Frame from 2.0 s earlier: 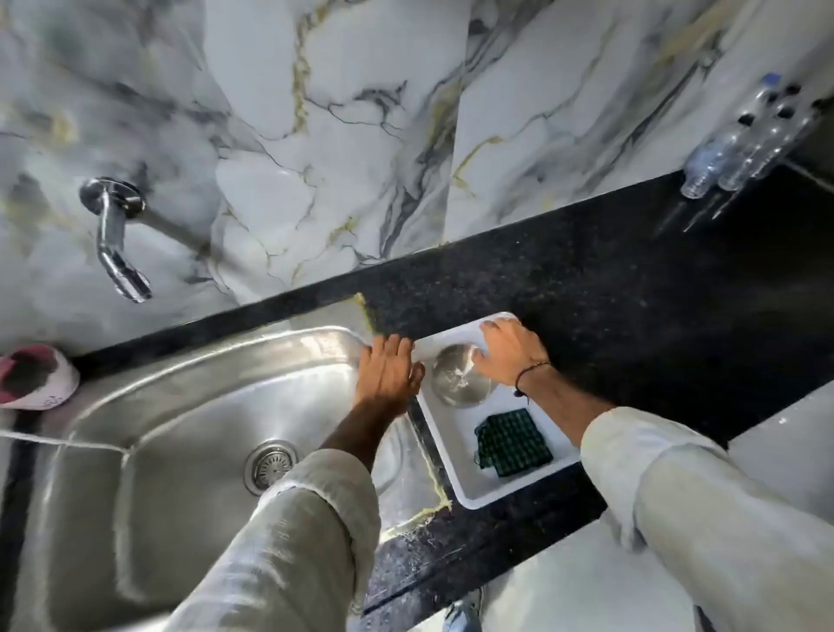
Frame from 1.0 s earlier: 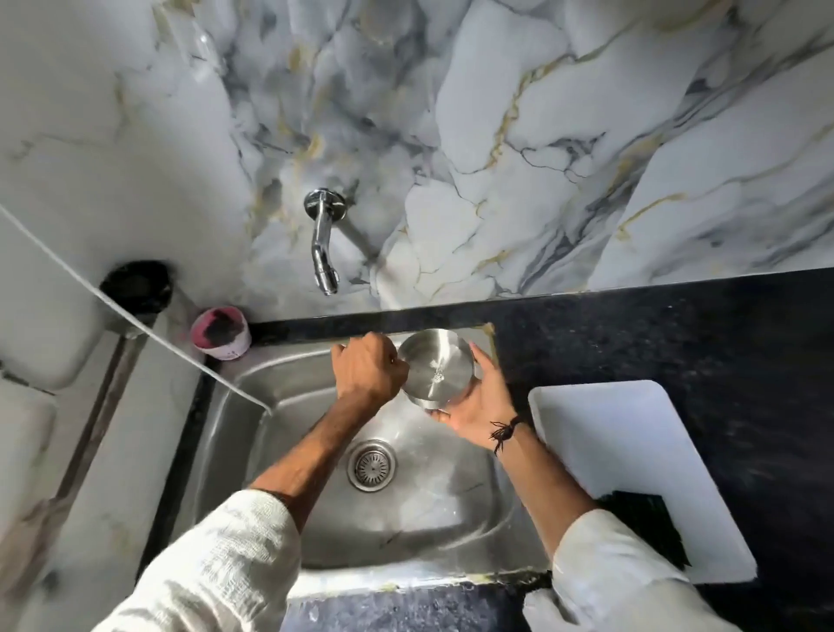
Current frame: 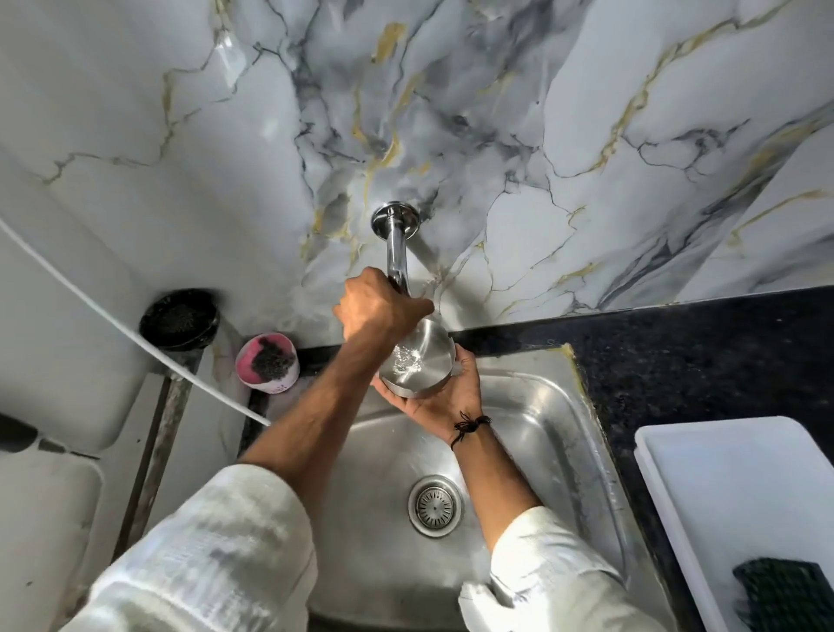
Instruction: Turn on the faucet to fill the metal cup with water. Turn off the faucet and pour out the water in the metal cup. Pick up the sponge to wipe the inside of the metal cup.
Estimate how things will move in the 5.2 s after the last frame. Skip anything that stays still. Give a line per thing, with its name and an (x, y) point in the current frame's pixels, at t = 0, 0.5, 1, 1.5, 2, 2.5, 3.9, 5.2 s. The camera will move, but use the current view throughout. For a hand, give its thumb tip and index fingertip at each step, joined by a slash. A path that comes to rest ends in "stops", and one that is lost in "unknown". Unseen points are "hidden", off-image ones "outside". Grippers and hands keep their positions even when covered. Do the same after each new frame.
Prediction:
small steel cup: (417, 357) (413, 363) (418, 390) (421, 385) (438, 415) (436, 420) (517, 494) (523, 492)
green checkered sponge cloth: (788, 596) (788, 596) (788, 596) (788, 596) (788, 596) (788, 596) (803, 612) (527, 465)
chrome faucet knob: (400, 285) (402, 301) (403, 304) (401, 297) (400, 305) stops
left hand: (429, 303)/(400, 306) (419, 307)/(404, 314) (414, 302)/(403, 315) (419, 296)/(381, 310) (414, 298)/(384, 320) (378, 401)/(372, 410) (540, 476)/(536, 495) (523, 462)/(548, 476)
right hand: (436, 336)/(392, 339) (438, 340)/(392, 351) (439, 363)/(400, 378) (445, 361)/(403, 374) (451, 384)/(426, 394) (416, 463)/(434, 392) (763, 547)/(780, 521) (564, 506)/(540, 506)

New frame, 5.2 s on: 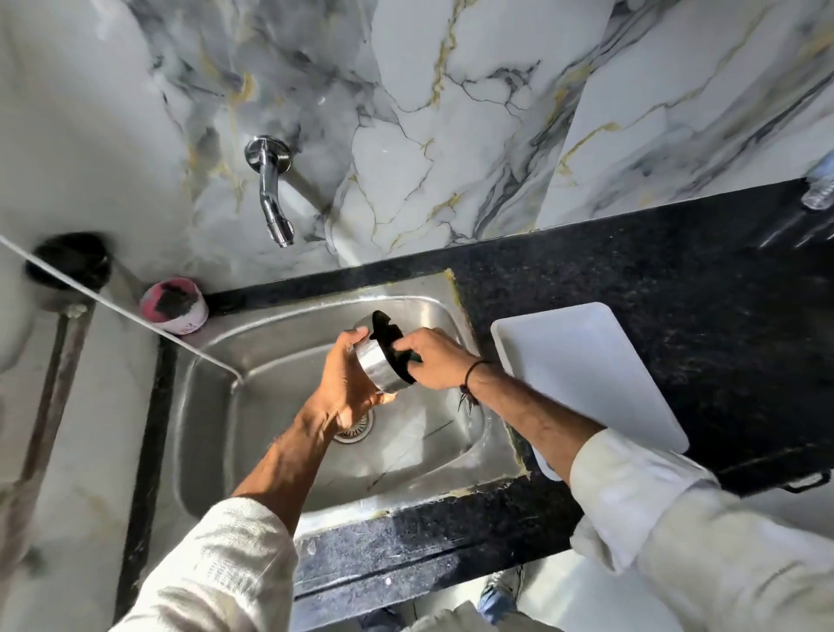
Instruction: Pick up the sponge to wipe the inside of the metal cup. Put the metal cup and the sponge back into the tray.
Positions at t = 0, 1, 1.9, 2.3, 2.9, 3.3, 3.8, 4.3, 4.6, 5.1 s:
small steel cup: (379, 356) (321, 335) (316, 345) (309, 341) (314, 318) (325, 328) (423, 332) (558, 354) (565, 358) (565, 357)
green checkered sponge cloth: (392, 345) (286, 315) (312, 303) (285, 313) (290, 302) (323, 332) (484, 331) (629, 343) (641, 341) (624, 419)
left hand: (377, 333)/(402, 345) (283, 327)/(317, 326) (294, 319)/(331, 312) (284, 310)/(326, 307) (280, 307)/(311, 308) (290, 310)/(342, 311) (402, 325)/(413, 331) (535, 356)/(528, 349) (562, 348)/(546, 336) (575, 426)/(556, 409)
right hand: (416, 367)/(400, 370) (268, 340)/(285, 374) (288, 287)/(302, 336) (293, 281)/(286, 321) (269, 344)/(286, 351) (328, 353)/(326, 333) (455, 318)/(459, 316) (595, 350)/(599, 347) (601, 355)/(603, 350) (598, 431)/(599, 407)

